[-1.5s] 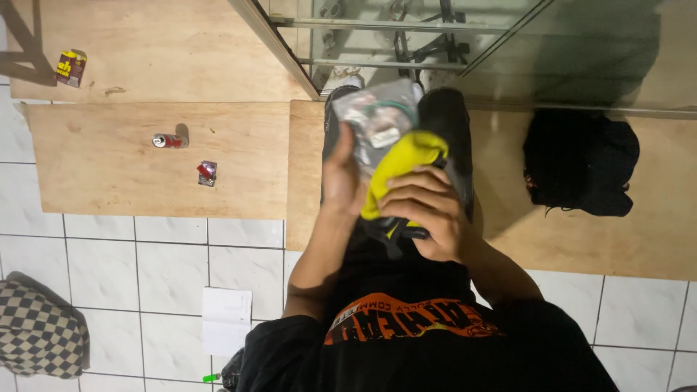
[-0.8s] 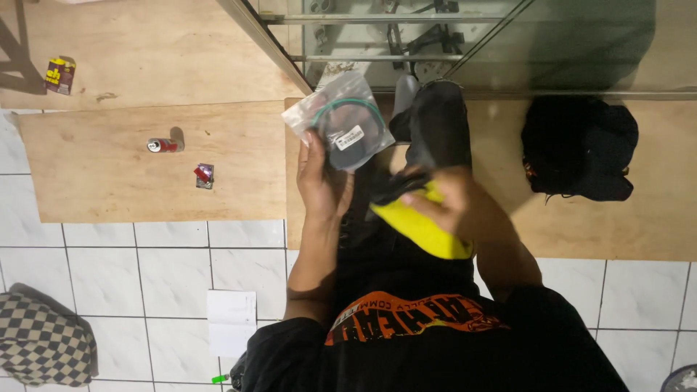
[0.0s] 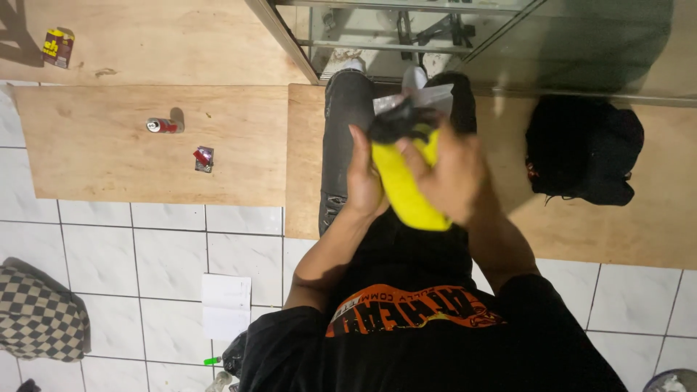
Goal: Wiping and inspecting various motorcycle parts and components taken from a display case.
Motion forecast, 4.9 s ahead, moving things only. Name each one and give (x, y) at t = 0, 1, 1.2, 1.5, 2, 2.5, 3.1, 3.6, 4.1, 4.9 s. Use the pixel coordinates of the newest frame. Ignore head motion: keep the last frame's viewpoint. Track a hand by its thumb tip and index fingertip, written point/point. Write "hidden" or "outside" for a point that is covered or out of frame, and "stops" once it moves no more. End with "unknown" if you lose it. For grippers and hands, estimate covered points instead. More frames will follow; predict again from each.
yellow and black cloth: (407, 169) (434, 147) (484, 113) (416, 141) (401, 176) (417, 186) (394, 165) (387, 192) (388, 190) (387, 214)
clear bag with green ring and dark part: (408, 109) (375, 149) (389, 156) (371, 150) (365, 148) (378, 132) (393, 125) (406, 140) (404, 137) (356, 116)
left hand: (346, 125)/(402, 99) (361, 148)/(382, 128) (371, 154)/(385, 129) (378, 182)/(390, 160) (353, 153)/(375, 136) (355, 141)/(363, 114) (344, 145)/(373, 128) (322, 135)/(394, 121) (333, 127)/(401, 124) (322, 121)/(346, 101)
right hand: (405, 141)/(427, 117) (433, 200)/(428, 190) (444, 162)/(449, 139) (401, 189)/(394, 179) (402, 225)/(401, 224) (433, 167)/(460, 144) (400, 157)/(418, 134) (410, 176)/(391, 162) (418, 171)/(403, 159) (395, 215)/(391, 189)

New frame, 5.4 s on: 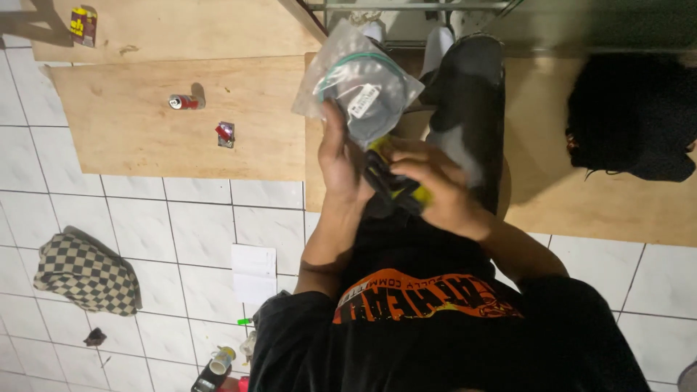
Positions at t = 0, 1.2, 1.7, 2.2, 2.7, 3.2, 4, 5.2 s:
yellow and black cloth: (394, 183) (420, 135) (423, 129) (409, 136) (435, 105) (458, 119) (433, 112) (436, 127)
clear bag with green ring and dark part: (357, 87) (373, 102) (385, 102) (393, 101) (381, 108) (384, 102) (397, 71) (371, 97)
left hand: (325, 107)/(353, 82) (310, 115)/(369, 62) (322, 127)/(397, 93) (343, 124)/(402, 104) (337, 122)/(389, 90) (329, 111)/(372, 56) (355, 96)/(398, 53) (322, 110)/(370, 72)
right hand: (398, 193)/(400, 167) (402, 168)/(395, 161) (397, 173)/(388, 165) (389, 167)/(380, 157) (410, 130)/(406, 110) (431, 143)/(440, 114) (405, 143)/(413, 112) (431, 140)/(410, 119)

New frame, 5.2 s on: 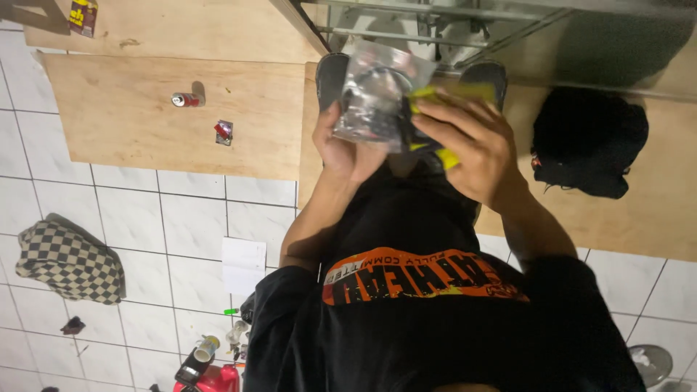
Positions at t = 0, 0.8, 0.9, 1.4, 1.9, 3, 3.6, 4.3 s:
yellow and black cloth: (441, 125) (470, 101) (444, 137) (412, 94) (410, 91) (429, 77) (427, 81) (410, 182)
clear bag with green ring and dark part: (378, 94) (379, 90) (374, 86) (376, 66) (386, 55) (386, 96) (375, 85) (355, 85)
left hand: (330, 103)/(378, 70) (342, 119)/(374, 61) (334, 118)/(368, 75) (317, 96)/(389, 64) (322, 98)/(393, 85) (330, 97)/(381, 61) (323, 98)/(357, 42) (339, 105)/(328, 40)
right hand: (435, 138)/(416, 117) (472, 97)/(481, 73) (450, 116)/(467, 90) (401, 136)/(388, 134) (397, 132)/(385, 130) (420, 87)/(424, 74) (412, 100)/(406, 86) (423, 152)/(423, 136)

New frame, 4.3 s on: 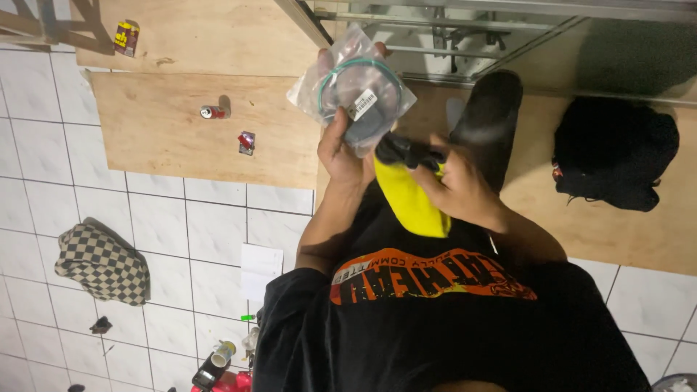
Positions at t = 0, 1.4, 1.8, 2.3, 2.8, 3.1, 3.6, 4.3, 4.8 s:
yellow and black cloth: (412, 185) (450, 69) (444, 82) (422, 187) (404, 126) (450, 108) (455, 113) (448, 152) (463, 134)
clear bag with green ring and dark part: (354, 93) (391, 120) (385, 118) (357, 92) (370, 81) (370, 89) (369, 77) (391, 76) (528, 17)
left hand: (338, 110)/(330, 53) (332, 119)/(386, 92) (353, 116)/(384, 80) (338, 99)/(355, 75) (327, 97)/(377, 65) (335, 99)/(373, 55) (314, 90)/(358, 39) (381, 93)/(385, 52) (507, 37)/outside
right hand: (423, 156)/(423, 141) (410, 126)/(413, 107) (440, 93)/(439, 75) (423, 175)/(420, 165) (400, 167)/(378, 157) (450, 134)/(444, 122) (466, 137)/(460, 120) (467, 178)/(459, 154) (476, 128)/(481, 117)

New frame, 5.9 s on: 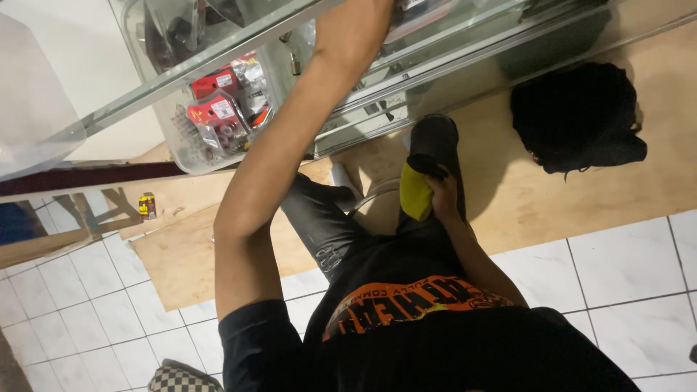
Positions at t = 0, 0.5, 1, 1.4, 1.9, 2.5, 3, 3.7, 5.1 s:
yellow and black cloth: (419, 185) (414, 187) (417, 176) (394, 172) (351, 91) (399, 75) (430, 44) (502, 45) (451, 165)
right hand: (427, 177)/(428, 169) (423, 178)/(423, 171) (425, 167)/(428, 158) (401, 156)/(403, 140) (344, 69)/(343, 55) (396, 32)/(403, 18) (444, 14)/(448, 11) (468, 24)/(478, 9) (443, 132)/(449, 118)

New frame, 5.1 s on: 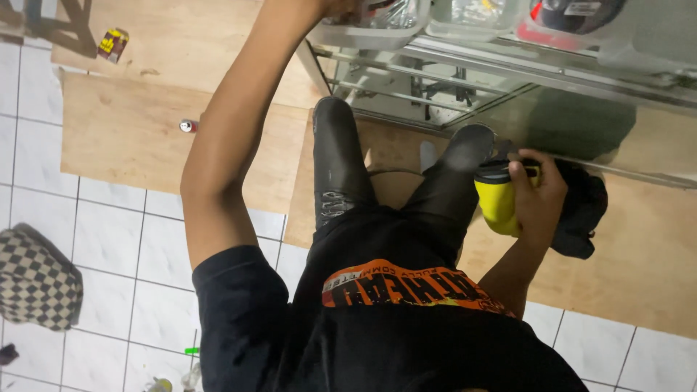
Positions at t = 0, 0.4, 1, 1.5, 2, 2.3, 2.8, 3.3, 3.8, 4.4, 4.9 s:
yellow and black cloth: (501, 194) (487, 189) (495, 158) (461, 208) (427, 214) (439, 186) (499, 191) (475, 201) (466, 208) (455, 212) (448, 215)
red blister pack of parts: hidden (356, 17) (398, 132) (402, 133) (413, 140) (409, 197) (420, 193) (411, 171) (400, 157) (422, 150) (427, 150)
right hand: (514, 164)/(522, 155) (525, 161)/(515, 169) (468, 171)/(474, 158) (429, 212)/(430, 191) (435, 244)/(430, 211) (445, 187)/(449, 160) (498, 183)/(510, 161) (484, 190)/(489, 173) (469, 192)/(478, 178) (455, 203)/(464, 191) (444, 202)/(459, 190)

